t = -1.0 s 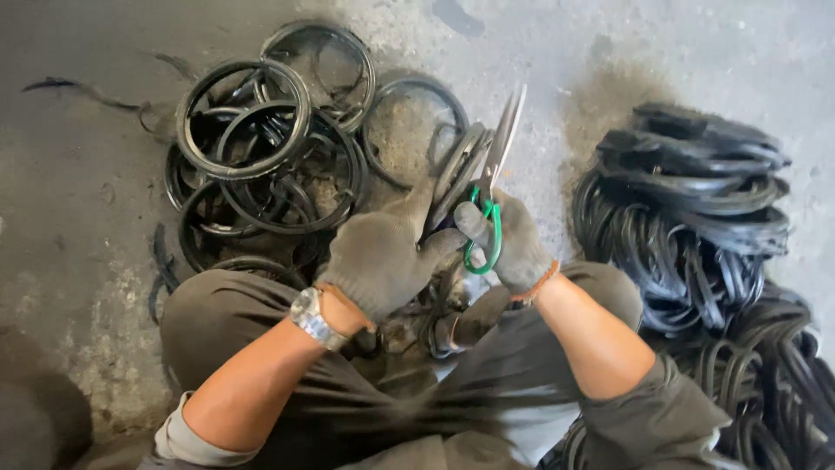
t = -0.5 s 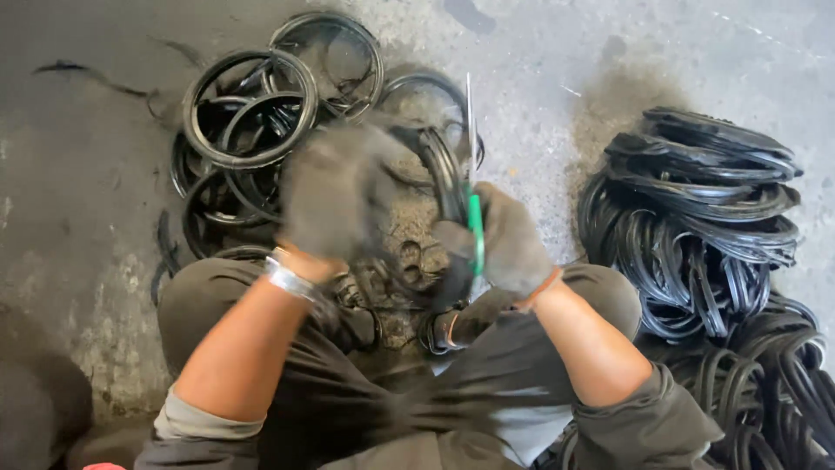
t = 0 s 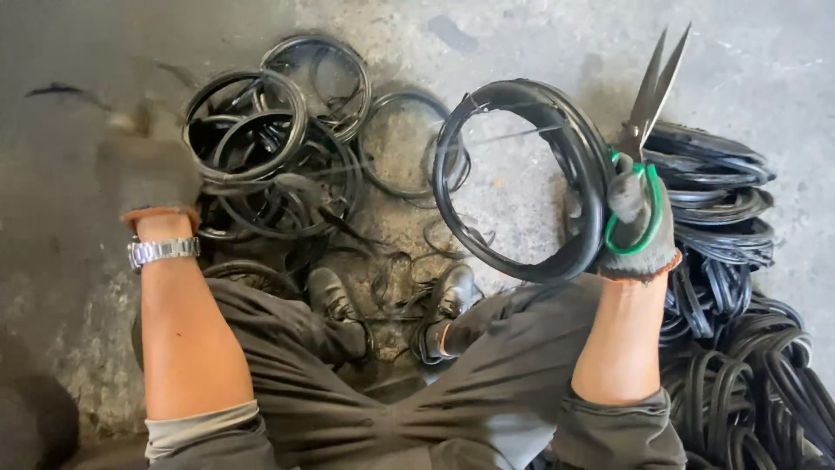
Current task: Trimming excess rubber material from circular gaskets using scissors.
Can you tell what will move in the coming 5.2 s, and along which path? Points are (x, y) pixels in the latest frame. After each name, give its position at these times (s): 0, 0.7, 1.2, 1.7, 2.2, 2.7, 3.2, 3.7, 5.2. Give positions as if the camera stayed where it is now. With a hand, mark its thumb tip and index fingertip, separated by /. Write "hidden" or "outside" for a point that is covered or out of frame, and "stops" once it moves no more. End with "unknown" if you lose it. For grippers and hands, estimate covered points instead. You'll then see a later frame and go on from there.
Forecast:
green-handled scissors: (638, 150) (527, 210) (564, 205) (684, 177) (709, 203) (595, 201) (525, 213) (645, 166) (670, 177)
black rubber ring gasket: (522, 180) (473, 238) (480, 235) (502, 186) (507, 217) (467, 230) (466, 238) (501, 193) (507, 196)
left hand: (159, 102)/(175, 130) (455, 204)/(452, 157) (289, 117)/(291, 109) (408, 163)/(362, 105) (375, 148)/(378, 150) (424, 209)/(424, 163) (442, 222)/(442, 212) (216, 108)/(211, 136) (217, 124)/(245, 126)
right hand: (614, 185)/(597, 165) (499, 246)/(503, 228) (545, 227)/(538, 223) (642, 218)/(625, 194) (669, 199)/(647, 188) (569, 243)/(555, 233) (491, 253)/(495, 233) (609, 208)/(600, 213) (657, 198)/(643, 200)

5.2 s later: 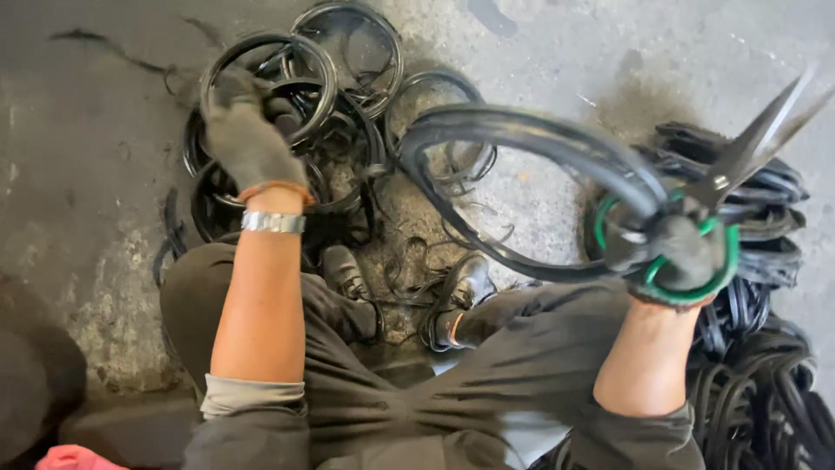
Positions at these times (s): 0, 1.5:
green-handled scissors: (707, 193) (647, 151)
black rubber ring gasket: (532, 193) (544, 174)
left hand: (239, 80)/(267, 86) (275, 162)/(283, 190)
right hand: (691, 213)/(675, 214) (606, 158)/(592, 165)

